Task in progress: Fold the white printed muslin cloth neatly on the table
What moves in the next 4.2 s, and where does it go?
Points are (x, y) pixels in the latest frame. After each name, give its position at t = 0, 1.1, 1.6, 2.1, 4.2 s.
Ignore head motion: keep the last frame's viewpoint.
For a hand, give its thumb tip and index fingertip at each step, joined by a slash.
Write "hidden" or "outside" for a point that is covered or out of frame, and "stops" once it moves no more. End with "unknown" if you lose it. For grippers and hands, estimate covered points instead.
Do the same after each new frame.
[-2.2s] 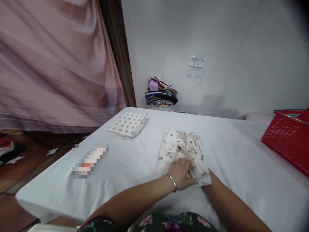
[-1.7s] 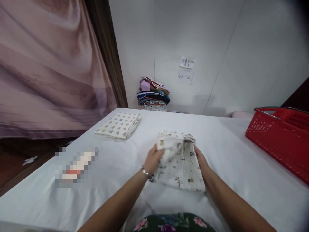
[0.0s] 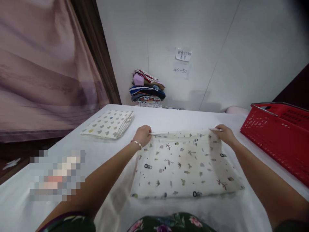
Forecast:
white printed muslin cloth: (186, 165) (193, 58) (193, 136) (198, 161) (182, 153)
left hand: (148, 135)/(151, 133) outside (183, 176)/(182, 178) (155, 133)/(153, 133) (126, 91)/(126, 89)

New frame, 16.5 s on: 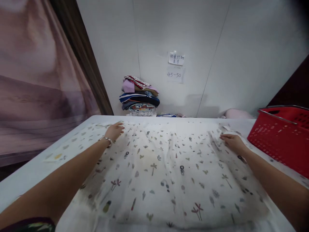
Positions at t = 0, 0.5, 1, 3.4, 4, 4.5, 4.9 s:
white printed muslin cloth: (167, 174) (168, 170) (170, 163) (157, 178) (154, 173) (149, 185) (142, 190)
left hand: (125, 124)/(125, 125) (156, 135)/(155, 132) (150, 115)/(150, 114) unknown

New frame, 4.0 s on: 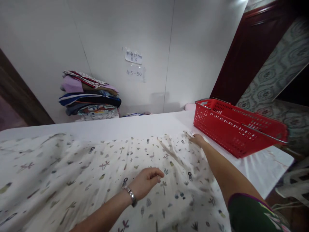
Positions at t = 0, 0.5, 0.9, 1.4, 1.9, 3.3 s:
white printed muslin cloth: (118, 177) (100, 189) (98, 199) (94, 202) (88, 214) (81, 223)
left hand: (160, 179)/(163, 179) (154, 156)/(165, 160) (159, 168)/(160, 168) (160, 170)/(158, 168) (162, 168)/(157, 166) (159, 178)/(161, 179)
right hand: (191, 138)/(192, 136) (165, 175)/(159, 166) (171, 153)/(173, 156) (168, 158)/(169, 158) (185, 120)/(185, 120) (161, 177)/(159, 179)

